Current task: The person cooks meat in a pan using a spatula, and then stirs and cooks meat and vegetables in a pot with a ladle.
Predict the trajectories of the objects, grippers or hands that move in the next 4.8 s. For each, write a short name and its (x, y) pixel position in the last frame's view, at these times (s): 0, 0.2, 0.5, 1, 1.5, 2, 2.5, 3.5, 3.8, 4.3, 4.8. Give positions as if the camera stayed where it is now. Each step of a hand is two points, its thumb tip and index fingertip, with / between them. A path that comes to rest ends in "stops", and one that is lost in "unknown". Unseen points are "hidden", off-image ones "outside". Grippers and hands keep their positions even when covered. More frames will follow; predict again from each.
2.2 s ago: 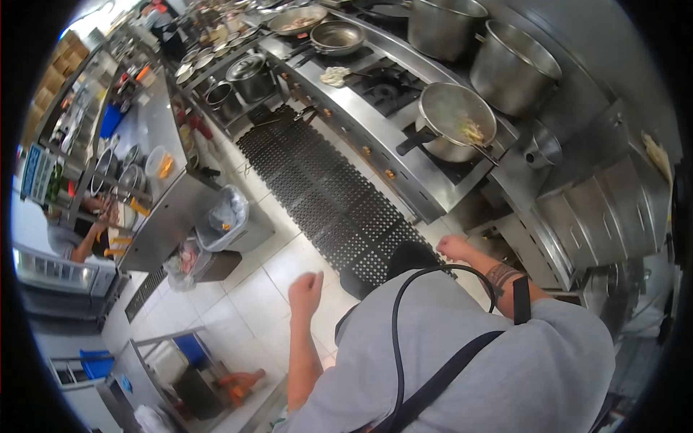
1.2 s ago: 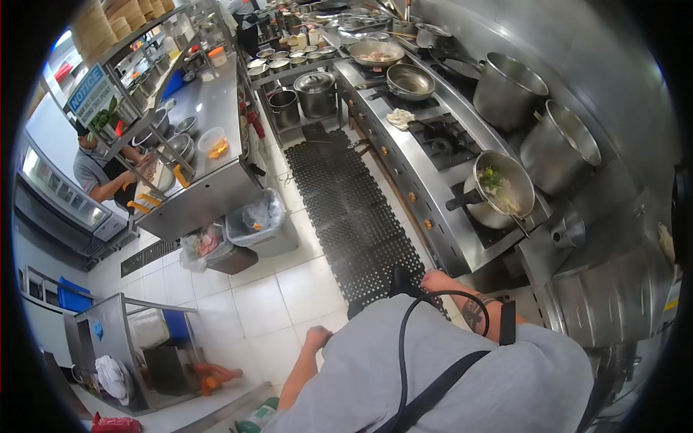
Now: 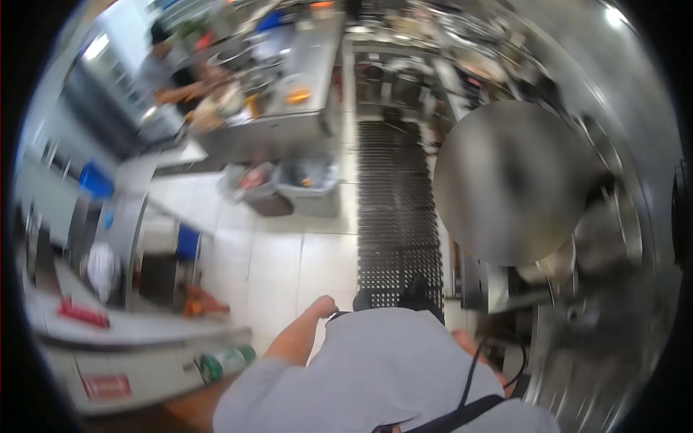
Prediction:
long metal spoon with black handle: (550, 290) (550, 290) (550, 290) (550, 290) (550, 290) (550, 290) (550, 290) (550, 290) (553, 284) (566, 267) (550, 262)
left hand: (338, 309)/(331, 314) (337, 314)/(329, 318) (324, 336)/(319, 337) (316, 348)/(316, 347) (320, 329)/(319, 329) (328, 324)/(320, 327) (320, 336)/(317, 337) (341, 303)/(339, 304) (398, 270)/(392, 273) (521, 248)/(515, 238) (512, 252)/(509, 249)
right hand: (448, 334)/(448, 337) (451, 333)/(451, 337) (446, 302)/(446, 305) (423, 294)/(425, 297) (448, 326)/(451, 324) (444, 319)/(440, 320) (435, 309)/(434, 310) (511, 319)/(506, 321) (577, 288)/(567, 292) (573, 285)/(573, 275) (556, 280)/(554, 275)

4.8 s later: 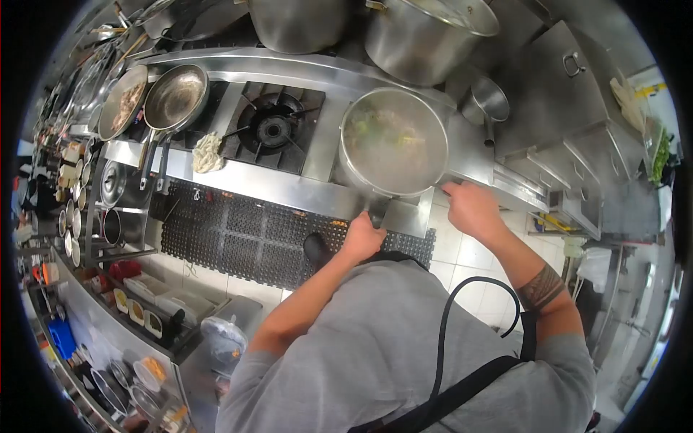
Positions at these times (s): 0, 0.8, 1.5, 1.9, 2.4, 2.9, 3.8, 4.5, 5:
long metal spoon with black handle: (424, 181) (445, 138) (448, 130) (453, 146) (445, 172) (447, 168) (437, 167) (442, 162) (430, 179)
left hand: (383, 230)/(374, 223) (381, 226)/(370, 223) (375, 225)/(368, 220) (372, 223)/(366, 220) (368, 223)/(362, 217) stops
right hand: (458, 207)/(447, 195) (471, 166)/(466, 150) (485, 138)/(472, 129) (508, 160)/(497, 152) (500, 180)/(489, 173) (490, 181)/(483, 179) (487, 185)/(476, 179) (494, 180)/(481, 173) (476, 202)/(461, 185)

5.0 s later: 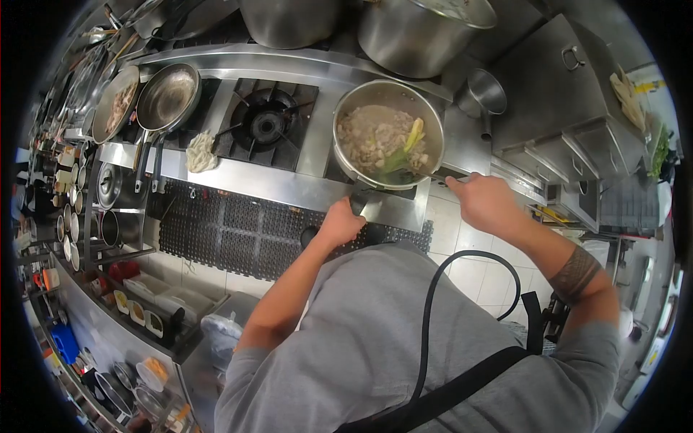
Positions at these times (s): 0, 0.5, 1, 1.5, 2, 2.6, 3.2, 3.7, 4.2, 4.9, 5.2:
long metal spoon with black handle: (424, 175) (418, 165) (410, 157) (401, 134) (459, 144) (443, 131) (450, 149) (426, 139) (423, 139) (433, 140) (435, 145)
right hand: (471, 199)/(456, 182) (447, 200)/(437, 177) (444, 194)/(437, 171) (430, 162)/(425, 152) (495, 183)/(489, 165) (482, 166)/(473, 151) (491, 169)/(485, 163) (462, 173)/(456, 158) (455, 170)/(449, 157) (466, 175)/(460, 156) (458, 184)/(456, 168)

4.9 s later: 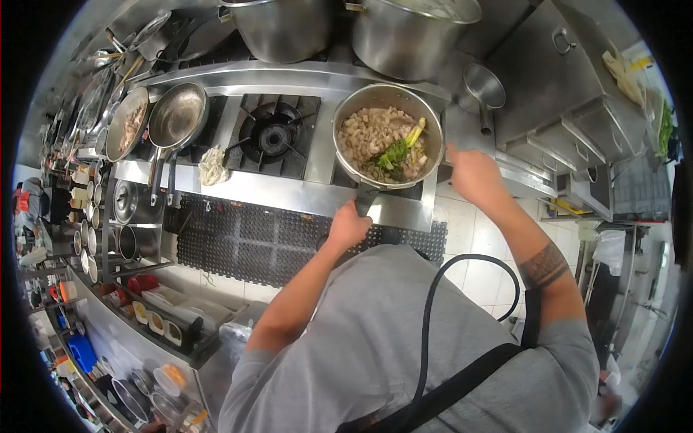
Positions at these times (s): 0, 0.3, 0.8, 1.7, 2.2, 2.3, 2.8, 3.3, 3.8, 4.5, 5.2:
long metal spoon with black handle: (428, 137) (432, 142) (422, 154) (390, 150) (395, 137) (399, 132) (397, 145) (426, 172) (453, 160) (429, 155) (432, 156)
left hand: (367, 217)/(360, 210) (367, 217)/(361, 208) (369, 218)/(363, 210) (291, 297)/(289, 296) (297, 287)/(298, 293) (301, 285)/(303, 289) (342, 300)/(344, 303) (362, 326)/(362, 326) (354, 315)/(352, 316) (335, 310)/(338, 311) (345, 295)/(348, 295)
right hand: (462, 169)/(456, 151) (457, 179)/(454, 164) (457, 184)/(453, 174) (421, 172)/(414, 159) (431, 169)/(423, 154) (434, 163)/(423, 146) (438, 166)/(421, 154) (463, 176)/(444, 172) (488, 172)/(474, 158) (452, 196)/(449, 188) (443, 197)/(445, 198)

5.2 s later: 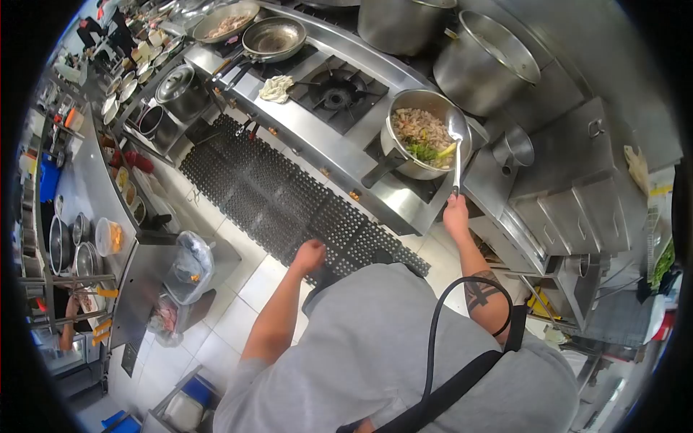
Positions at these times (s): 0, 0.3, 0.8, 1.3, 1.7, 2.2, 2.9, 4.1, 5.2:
long metal spoon with black handle: (458, 158) (457, 154) (462, 159) (476, 217) (459, 266) (462, 251) (458, 246) (453, 252) (404, 301)
left hand: (322, 249)/(324, 251) (383, 178)/(381, 180) (400, 198)/(394, 204) (355, 357)/(349, 360) (361, 290)/(355, 291) (384, 295)/(376, 293) (355, 309)/(352, 310) (367, 322)/(365, 320) (373, 385)/(373, 386)
right hand: (452, 195)/(453, 200) (464, 199)/(462, 202) (475, 202)/(476, 202) (476, 240)/(481, 246) (464, 282)/(464, 284) (463, 268)/(468, 273) (462, 264)/(466, 267) (460, 266)/(466, 268) (430, 312)/(439, 304)

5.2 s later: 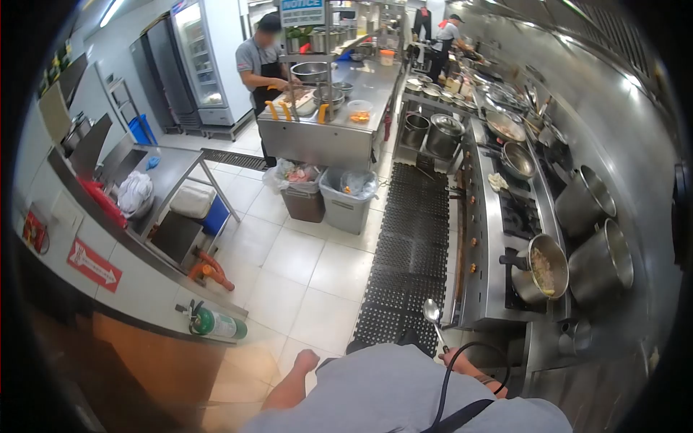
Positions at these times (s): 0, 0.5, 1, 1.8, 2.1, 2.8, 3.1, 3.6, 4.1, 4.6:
long metal spoon with black handle: (437, 327) (433, 322) (438, 335) (438, 333) (437, 329) (439, 333) (443, 330) (440, 333) (449, 333) (465, 281)
left hand: (318, 357)/(314, 360) (305, 364)/(305, 368) (317, 364)/(315, 366) (318, 365)/(315, 364) (314, 359)/(313, 361) (320, 364)/(316, 364) (320, 363)/(319, 363) (318, 361)/(317, 362) (324, 353)/(320, 355) (317, 355)/(313, 356)
right hand: (438, 356)/(446, 362) (436, 353)/(443, 358) (437, 364)/(440, 365) (437, 360)/(443, 365) (436, 358)/(443, 364) (438, 362)/(445, 365) (443, 363)/(447, 368) (440, 362)/(443, 365) (445, 364)/(446, 370) (445, 303)/(444, 309)

